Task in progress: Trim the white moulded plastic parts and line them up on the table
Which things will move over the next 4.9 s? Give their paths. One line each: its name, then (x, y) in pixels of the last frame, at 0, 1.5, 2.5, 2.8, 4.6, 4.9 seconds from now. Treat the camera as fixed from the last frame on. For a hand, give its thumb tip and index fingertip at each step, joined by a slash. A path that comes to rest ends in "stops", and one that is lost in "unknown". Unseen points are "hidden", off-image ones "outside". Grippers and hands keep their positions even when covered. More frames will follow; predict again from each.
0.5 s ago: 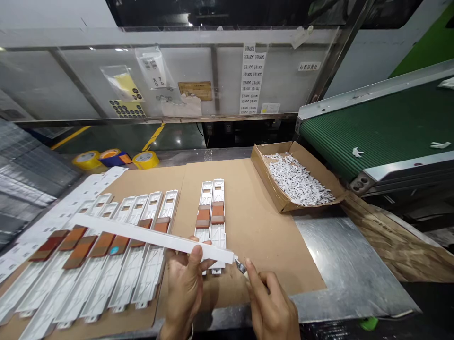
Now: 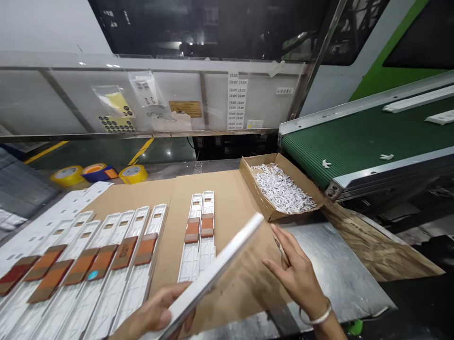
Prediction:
long white plastic part: hidden (180, 248) (181, 246) (182, 246) (148, 253) (147, 252)
small trimming knife: (282, 251) (221, 312) (220, 315) (220, 314) (227, 293) (228, 292)
right hand: (267, 258)/(271, 229) (225, 313)/(229, 334) (225, 314)/(231, 334) (224, 312)/(229, 334) (230, 305)/(226, 291) (230, 305)/(227, 292)

